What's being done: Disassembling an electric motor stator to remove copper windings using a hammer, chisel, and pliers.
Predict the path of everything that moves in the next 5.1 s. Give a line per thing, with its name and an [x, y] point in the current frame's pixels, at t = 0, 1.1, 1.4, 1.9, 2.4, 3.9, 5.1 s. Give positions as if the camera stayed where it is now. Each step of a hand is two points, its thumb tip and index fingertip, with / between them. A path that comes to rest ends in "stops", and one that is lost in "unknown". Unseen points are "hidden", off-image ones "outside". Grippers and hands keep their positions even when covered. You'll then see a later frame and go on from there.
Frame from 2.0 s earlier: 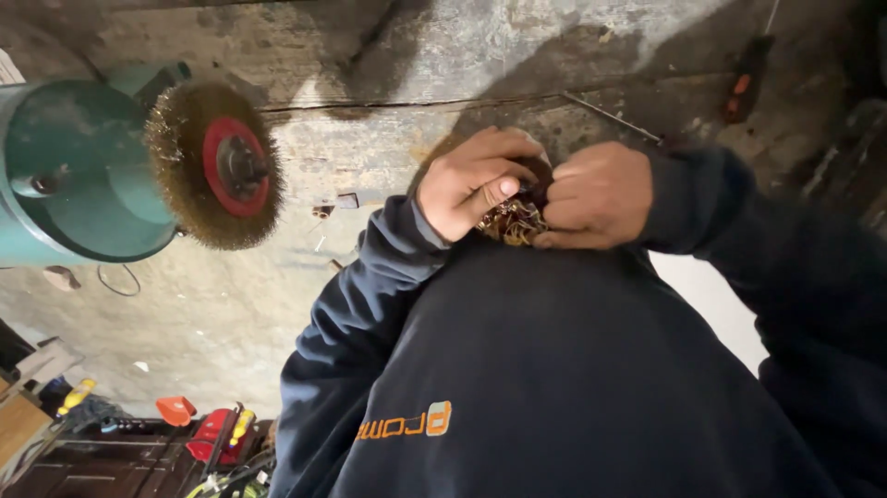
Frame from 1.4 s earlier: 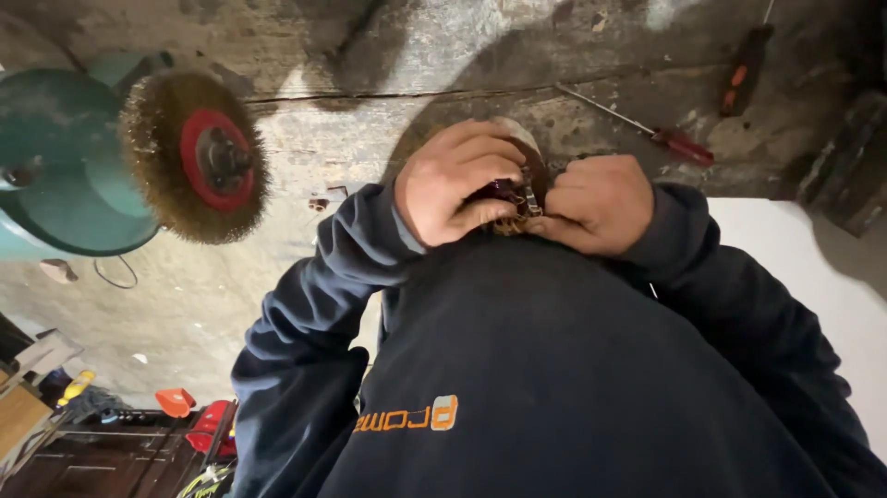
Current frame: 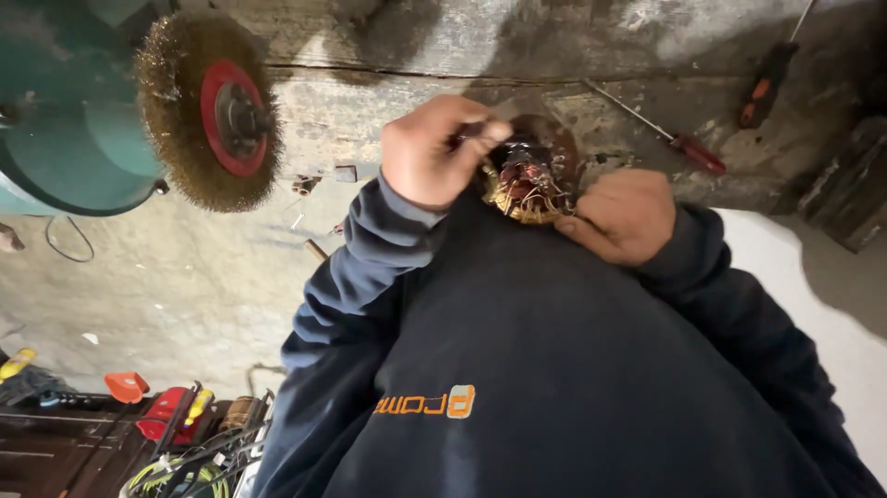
round motor stator with copper windings: [531, 166] [479, 178] [489, 170] [509, 175] [503, 164] [511, 161] [533, 158]
dark copper wire bundle: [482, 134] hidden hidden [498, 184] [486, 143] [494, 188] hidden
yellow-wrapped copper coil bundle: [529, 209] [482, 203] [493, 181] [526, 169] [519, 183] [531, 154] [539, 167]
left hand: [508, 134]/[493, 122] [438, 181]/[468, 160] [448, 237]/[472, 212] [451, 221]/[471, 219] [440, 63]/[460, 49] [495, 209]/[477, 219] [518, 253]/[498, 244]
right hand: [559, 228]/[597, 224] [483, 216]/[463, 126] [489, 186]/[484, 130] [521, 168]/[519, 127] [511, 180]/[531, 174] [505, 157]/[518, 107] [630, 173]/[633, 159]

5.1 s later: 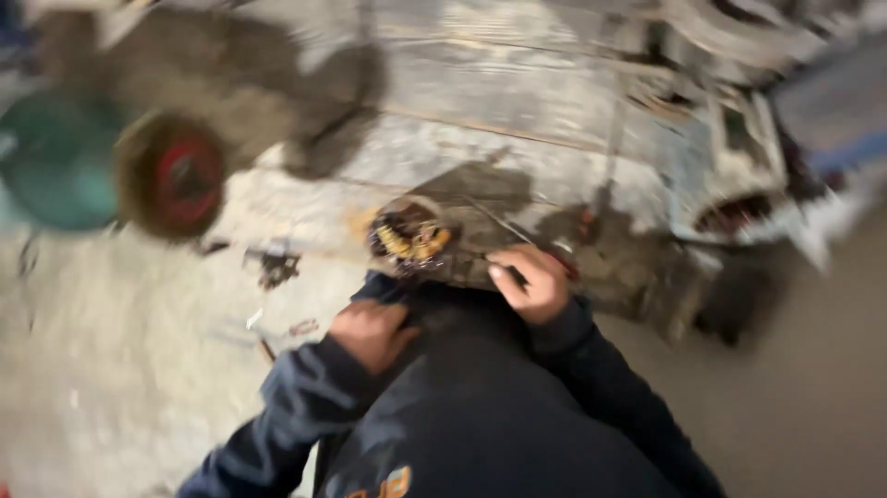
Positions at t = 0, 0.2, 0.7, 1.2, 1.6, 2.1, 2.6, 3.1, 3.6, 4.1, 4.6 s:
round motor stator with copper windings: [407, 239] [407, 239] [407, 239] [407, 239] [407, 239] [407, 239] [407, 239] [407, 239] [407, 239] [407, 239] [323, 230]
red-handled cutting pliers: [301, 328] [301, 328] [301, 328] [301, 328] [301, 328] [296, 319] [291, 309] [320, 365] [330, 374] [424, 298] [385, 296]
left hand: [413, 332]/[396, 323] [434, 313]/[418, 307] [402, 309]/[401, 285] [299, 364]/[304, 364] [280, 372]/[289, 369] [332, 314]/[332, 322] [311, 286]/[311, 287] [354, 400]/[366, 362] [336, 375]/[336, 350] [351, 258]/[376, 255] [416, 224]/[422, 206]
right hand: [493, 268]/[494, 258] [490, 270]/[489, 262] [415, 306]/[419, 298] [222, 354]/[222, 340] [283, 322]/[288, 311] [395, 301]/[396, 279] [423, 315]/[422, 295] [373, 421]/[393, 373] [355, 368]/[354, 350] [414, 312]/[438, 283] [375, 307]/[413, 289]

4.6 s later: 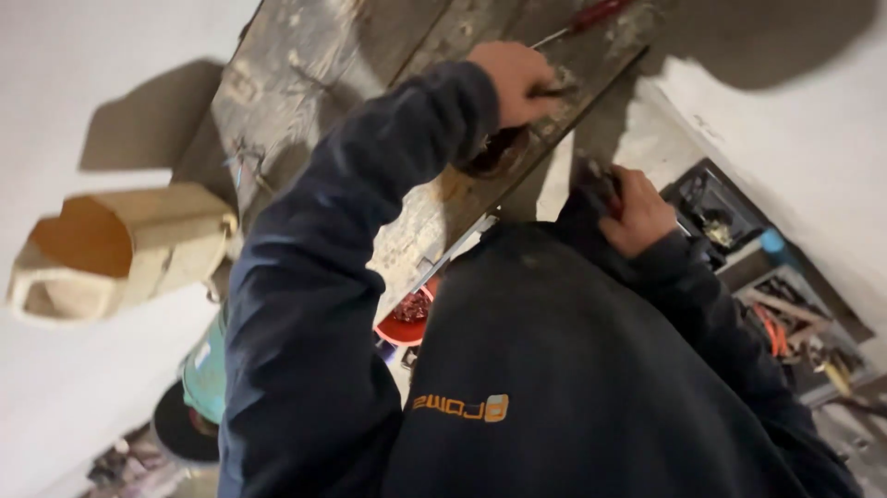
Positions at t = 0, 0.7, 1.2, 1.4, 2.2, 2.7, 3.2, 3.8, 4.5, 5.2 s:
round motor stator with copper windings: [496, 144] [528, 72] [515, 85] [519, 81] [512, 72] [482, 77] [487, 98] [496, 111] [506, 124] [472, 111]
red-handled cutting pliers: [601, 191] [606, 105] [588, 111] [574, 121] [569, 98] [582, 98] [585, 95] [586, 109] [573, 104] [633, 145]
dark copper wire bundle: [549, 91] [566, 90] [574, 92] [542, 62] [538, 51] hidden hidden hidden hidden [404, 27]
left hand: [554, 104]/[541, 89] [560, 106]/[546, 92] [579, 109]/[566, 90] [564, 69]/[558, 62] [555, 58]/[543, 43] [549, 66]/[548, 46] [549, 57]/[539, 47] [558, 103]/[553, 79] [548, 94]/[538, 72] [400, 51]/[403, 28]
right hand: [605, 217]/[616, 165] [613, 117]/[610, 63] [597, 119]/[592, 74] [599, 134]/[600, 94] [585, 110]/[584, 68] [618, 107]/[610, 89] [612, 103]/[586, 91] [582, 130]/[578, 114] [580, 113]/[592, 86] [627, 173]/[609, 174]

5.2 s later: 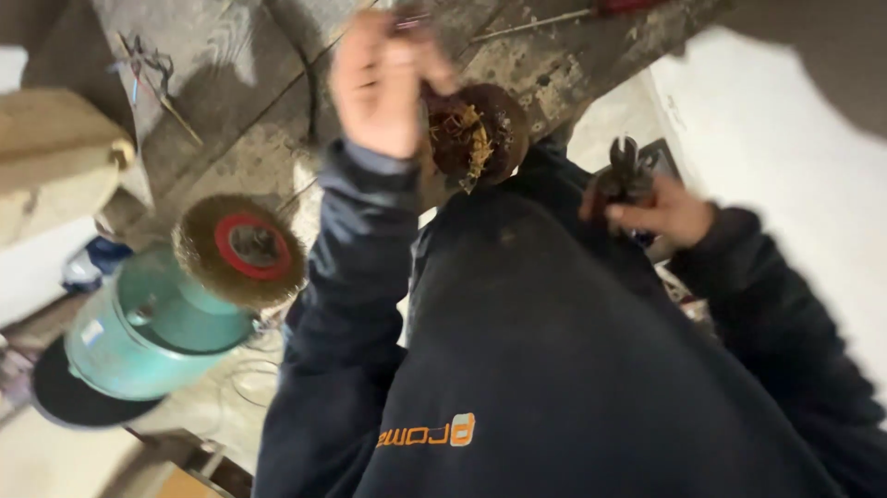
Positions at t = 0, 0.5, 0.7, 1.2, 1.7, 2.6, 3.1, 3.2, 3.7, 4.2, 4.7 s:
round motor stator with copper windings: [478, 136] [478, 136] [478, 136] [478, 136] [478, 136] [478, 136] [478, 136] [478, 136] [478, 136] [463, 148] [463, 145]
red-handled cutting pliers: [625, 183] [646, 148] [636, 148] [614, 168] [567, 216] [660, 121] [676, 122] [678, 127] [636, 126] [583, 171] [598, 152]
dark copper wire bundle: [410, 24] [365, 140] [354, 139] [341, 144] [368, 137] hidden hidden hidden hidden hidden hidden
left hand: [399, 53]/[406, 14] [360, 132]/[354, 135] [362, 133]/[348, 142] [373, 193]/[344, 179] [365, 168]/[355, 144] outside outside outside [452, 227]/[408, 191] [462, 195]/[455, 182] [407, 132]/[414, 114]
right hand: [612, 213]/[592, 203] [646, 193]/[625, 174] [641, 184]/[624, 157] [614, 201]/[612, 168] [578, 240]/[578, 211] [679, 147]/[670, 121] [686, 145]/[680, 118] [683, 148]/[672, 123] [639, 154]/[626, 114] [595, 194]/[580, 146] [603, 171]/[594, 125]

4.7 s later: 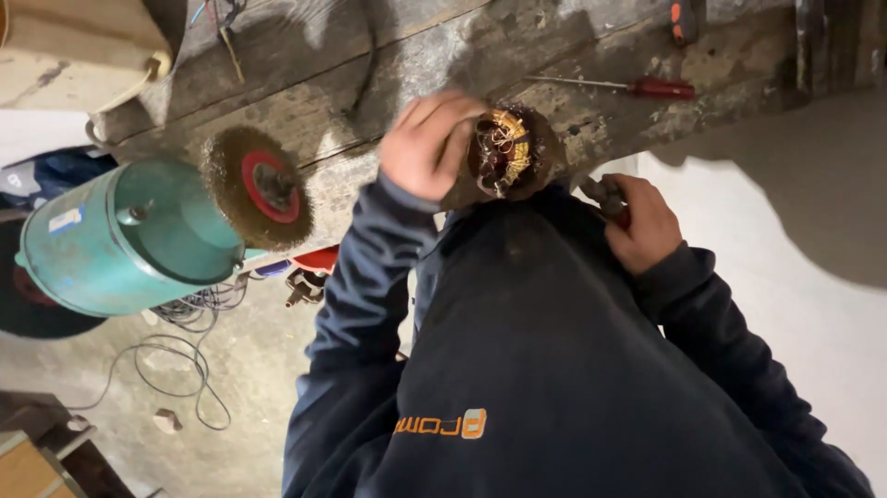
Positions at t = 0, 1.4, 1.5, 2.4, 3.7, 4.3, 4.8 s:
round motor stator with copper windings: [513, 149] [480, 157] [480, 156] [460, 159] [472, 147] [469, 151] [461, 152]
red-handled cutting pliers: [610, 202] [555, 102] [555, 110] [551, 91] stops
yellow-wrapped copper coil bundle: [516, 142] [478, 152] [477, 154] [454, 152] [465, 145] [466, 149] [459, 149]
left hand: [465, 123]/[477, 108] [459, 187]/[433, 156] [463, 187]/[439, 161] [429, 174]/[420, 148] [440, 145]/[436, 142] [456, 171]/[450, 159] [460, 213]/[449, 214]
right hand: [610, 220]/[614, 176] [572, 115]/[564, 74] [569, 122]/[568, 78] [469, 169]/[487, 141] [490, 170]/[508, 141] [505, 161]/[502, 157] [461, 148]/[466, 111]

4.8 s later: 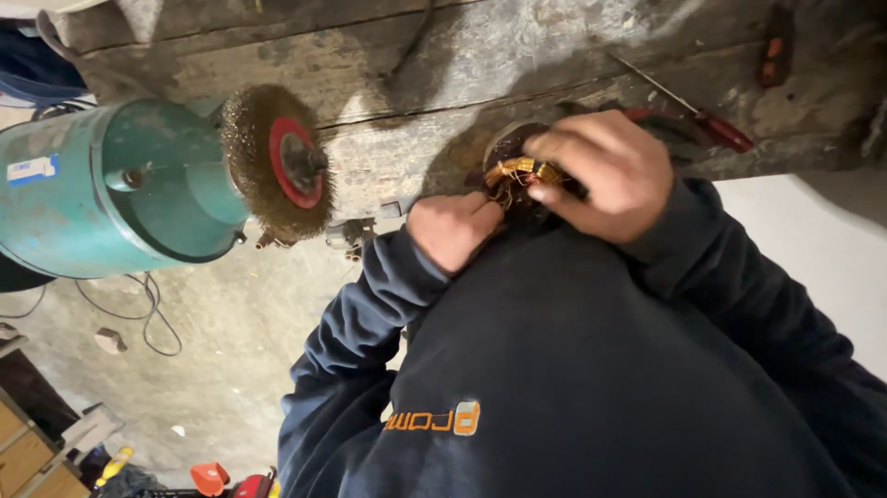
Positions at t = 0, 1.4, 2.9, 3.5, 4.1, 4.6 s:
round motor stator with copper windings: [524, 172] [532, 177] [548, 179] [542, 173] [545, 180] [529, 190]
yellow-wrapped copper coil bundle: [523, 167] [539, 182] [546, 179] [541, 172] [578, 261] [586, 203]
left hand: [497, 225]/[485, 223] [494, 193]/[502, 169] [523, 192]/[534, 162] [574, 127]/[594, 131] [558, 143]/[581, 147] [529, 154]/[550, 152]
right hand: [534, 176]/[550, 136] [554, 159]/[571, 141] [572, 209]/[584, 174] [563, 208]/[575, 214] [584, 284]/[614, 277] [736, 312]/[742, 297]

